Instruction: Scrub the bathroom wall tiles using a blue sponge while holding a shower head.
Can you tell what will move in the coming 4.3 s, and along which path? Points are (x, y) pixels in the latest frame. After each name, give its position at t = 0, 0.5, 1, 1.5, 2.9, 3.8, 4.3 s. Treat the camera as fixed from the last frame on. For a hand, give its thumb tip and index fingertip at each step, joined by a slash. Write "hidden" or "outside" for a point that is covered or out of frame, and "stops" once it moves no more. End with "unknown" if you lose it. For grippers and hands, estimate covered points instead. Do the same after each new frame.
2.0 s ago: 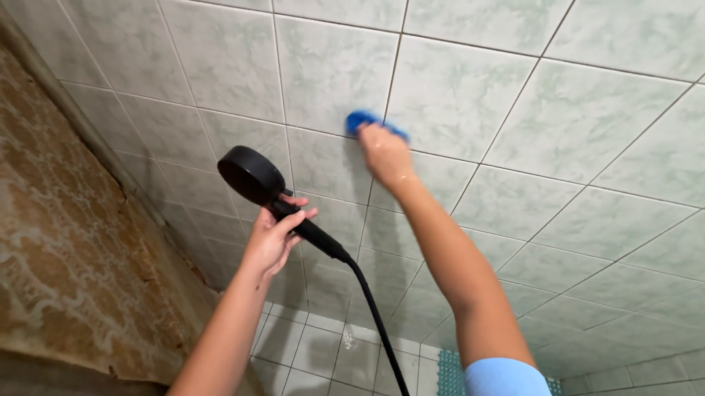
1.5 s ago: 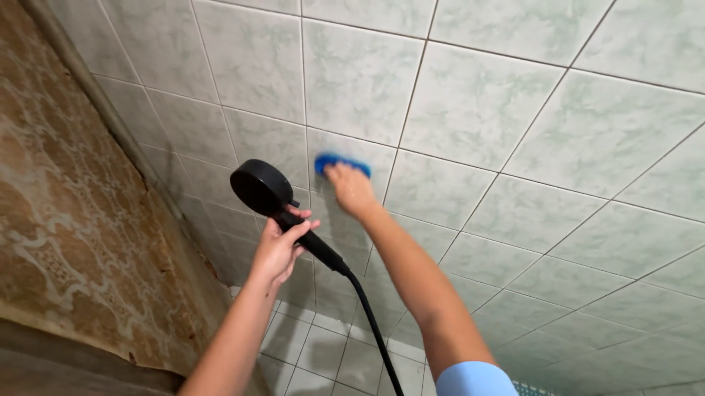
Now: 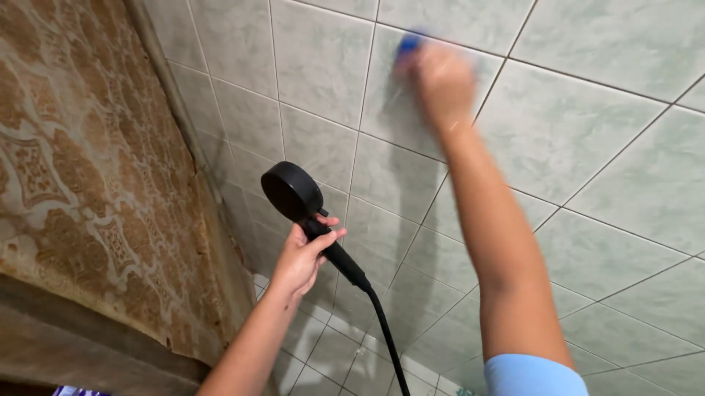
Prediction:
blue scrub sponge: (424, 52) (393, 137) (416, 83) (462, 184) (525, 215) (449, 156) (434, 224)
black handheld shower head: (310, 221) (310, 221) (310, 223) (334, 227) (364, 231) (350, 235) (326, 238)
left hand: (332, 234)/(323, 222) (334, 233)/(326, 221) (333, 234)/(323, 222) (354, 239)/(346, 227) (379, 250)/(373, 236) (367, 250)/(361, 237) (344, 247)/(337, 238)
right hand: (418, 63)/(426, 54) (375, 146)/(374, 136) (397, 98)/(396, 93) (446, 195)/(445, 188) (514, 226)/(523, 217) (440, 171)/(434, 152) (427, 239)/(413, 224)

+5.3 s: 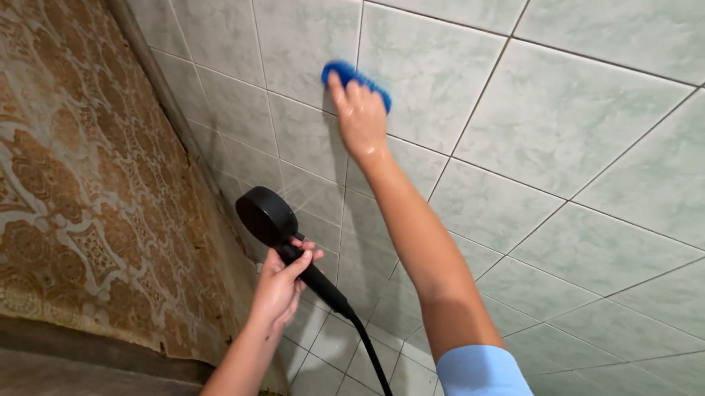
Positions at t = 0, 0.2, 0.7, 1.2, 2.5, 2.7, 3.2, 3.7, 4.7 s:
blue scrub sponge: (357, 85) (342, 174) (340, 100) (326, 150) (310, 79) (294, 110) (332, 191) (389, 81) (445, 163)
black handheld shower head: (286, 247) (285, 251) (273, 256) (266, 259) (256, 269) (257, 269) (265, 274) (289, 262) (356, 258)
left hand: (307, 252)/(299, 245) (304, 255)/(297, 247) (294, 258)/(287, 252) (287, 263)/(279, 256) (276, 270)/(267, 264) (276, 270)/(268, 264) (284, 275)/(275, 268) (313, 267)/(303, 257) (376, 268)/(367, 256)
right hand: (344, 100)/(333, 72) (327, 189)/(322, 176) (331, 117)/(317, 91) (314, 163)/(302, 146) (297, 98)/(274, 68) (284, 129)/(263, 102) (321, 205)/(308, 195) (380, 109)/(360, 69) (444, 184)/(431, 160)

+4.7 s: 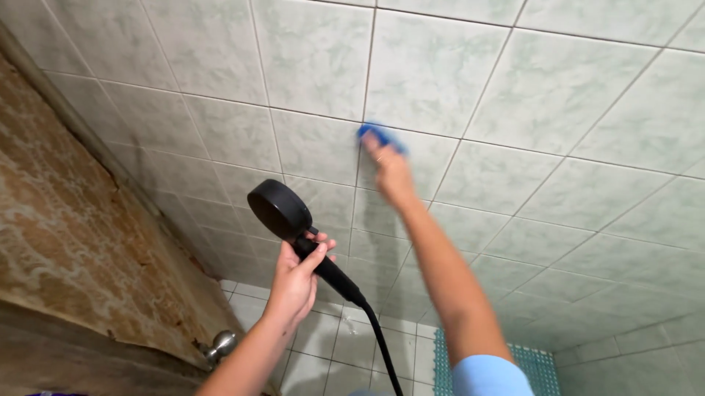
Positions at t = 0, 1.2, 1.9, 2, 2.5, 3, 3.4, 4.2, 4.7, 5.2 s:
blue scrub sponge: (380, 139) (421, 203) (347, 174) (335, 171) (401, 187) (314, 172) (383, 184) (302, 167) (293, 144) (284, 133)
black handheld shower head: (300, 240) (310, 234) (298, 239) (294, 241) (294, 234) (293, 232) (286, 229) (272, 232) (259, 234) (245, 234)
left hand: (320, 247)/(311, 237) (329, 238)/(320, 230) (316, 240)/(307, 233) (312, 241)/(303, 233) (310, 233)/(304, 228) (308, 227)/(301, 223) (302, 226)/(294, 221) (290, 232)/(279, 225) (277, 231)/(267, 226) (264, 229)/(254, 227)
right hand: (383, 159)/(365, 138) (424, 220)/(403, 206) (343, 189)/(327, 178) (331, 186)/(316, 175) (403, 204)/(381, 188) (307, 186)/(294, 177) (381, 201)/(363, 186) (297, 182)/(281, 168) (291, 160)/(273, 147) (283, 150)/(261, 134)

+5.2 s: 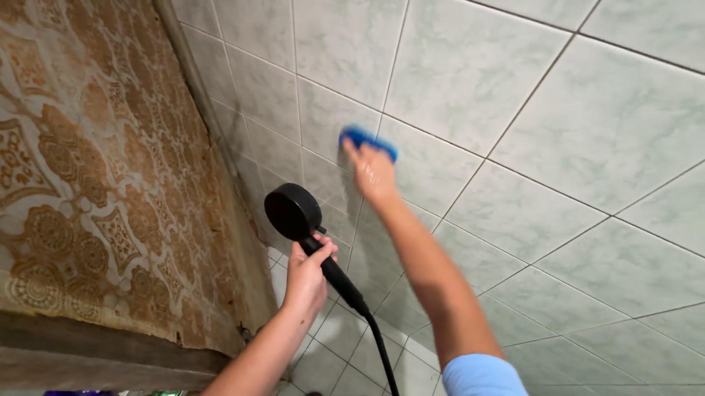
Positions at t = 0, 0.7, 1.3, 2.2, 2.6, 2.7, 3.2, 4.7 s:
blue scrub sponge: (369, 144) (394, 102) (399, 154) (533, 110) (468, 184) (459, 214) (558, 107) (413, 135)
black handheld shower head: (310, 244) (311, 242) (314, 244) (369, 250) (383, 252) (384, 254) (378, 252) (298, 255)
left hand: (329, 244)/(319, 239) (330, 242)/(320, 235) (335, 244)/(324, 237) (391, 257)/(380, 245) (404, 261)/(394, 246) (404, 263)/(394, 248) (396, 267)/(386, 249) (318, 260)/(306, 250)
right hand: (363, 161)/(346, 140) (383, 125)/(365, 96) (394, 172)/(375, 154) (521, 133)/(512, 102) (463, 199)/(447, 181) (455, 228)/(435, 213) (542, 126)/(548, 94) (406, 154)/(387, 131)

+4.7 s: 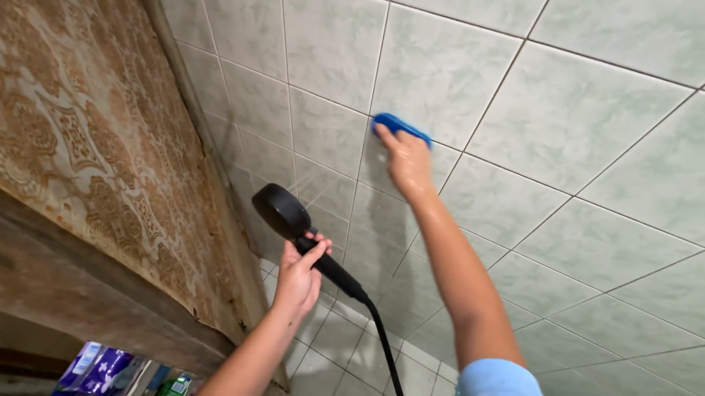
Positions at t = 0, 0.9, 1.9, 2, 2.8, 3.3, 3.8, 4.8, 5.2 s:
blue scrub sponge: (401, 130) (365, 203) (406, 205) (423, 212) (465, 219) (447, 182) (568, 183) (598, 106) (469, 193)
black handheld shower head: (303, 240) (296, 243) (308, 238) (313, 238) (360, 252) (388, 248) (399, 240) (394, 233) (396, 232)
left hand: (322, 244)/(310, 235) (316, 247)/(304, 238) (328, 242)/(316, 233) (332, 242)/(321, 233) (376, 260)/(369, 246) (404, 259)/(396, 243) (414, 251)/(407, 236) (409, 247)/(402, 230) (412, 246)/(405, 229)
right hand: (395, 147)/(378, 127) (355, 214)/(345, 206) (401, 221)/(383, 207) (418, 227)/(401, 211) (457, 234)/(446, 215) (443, 197)/(428, 179) (564, 191)/(586, 178) (589, 123)/(612, 98) (464, 206)/(447, 189)

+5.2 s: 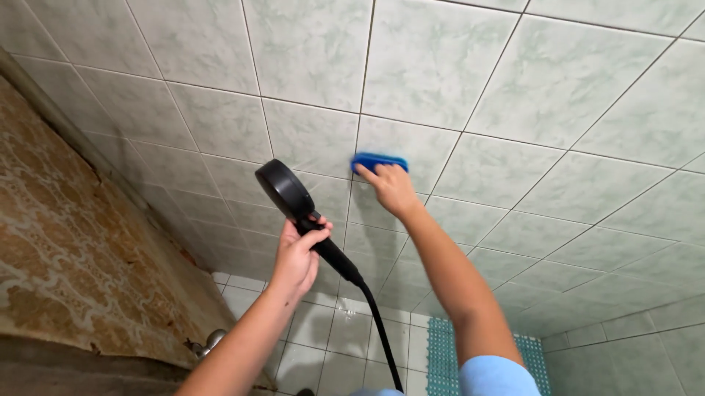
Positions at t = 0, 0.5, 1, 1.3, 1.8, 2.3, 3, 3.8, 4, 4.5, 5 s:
blue scrub sponge: (380, 164) (425, 20) (368, 167) (407, 116) (349, 176) (373, 31) (372, 126) (337, 202) (339, 185) (314, 204) (383, 240)
black handheld shower head: (304, 221) (291, 224) (285, 224) (288, 227) (290, 230) (289, 227) (276, 231) (233, 256) (235, 256) (250, 267) (249, 274)
left hand: (324, 232)/(313, 216) (310, 231)/(299, 216) (306, 231)/(294, 216) (308, 233)/(296, 219) (311, 235)/(299, 222) (309, 234)/(297, 220) (296, 237)/(283, 224) (254, 257)/(241, 247) (255, 257)/(243, 249) (265, 265)/(258, 256) (263, 276)/(257, 263)
right hand: (379, 178)/(357, 165) (422, 40)/(421, 8) (369, 184)/(345, 174) (407, 139)/(382, 116) (347, 188)/(326, 177) (365, 53)/(350, 21) (371, 145)/(350, 131) (335, 216)/(317, 207) (337, 202)/(316, 187) (309, 217)/(304, 209) (378, 249)/(375, 248)

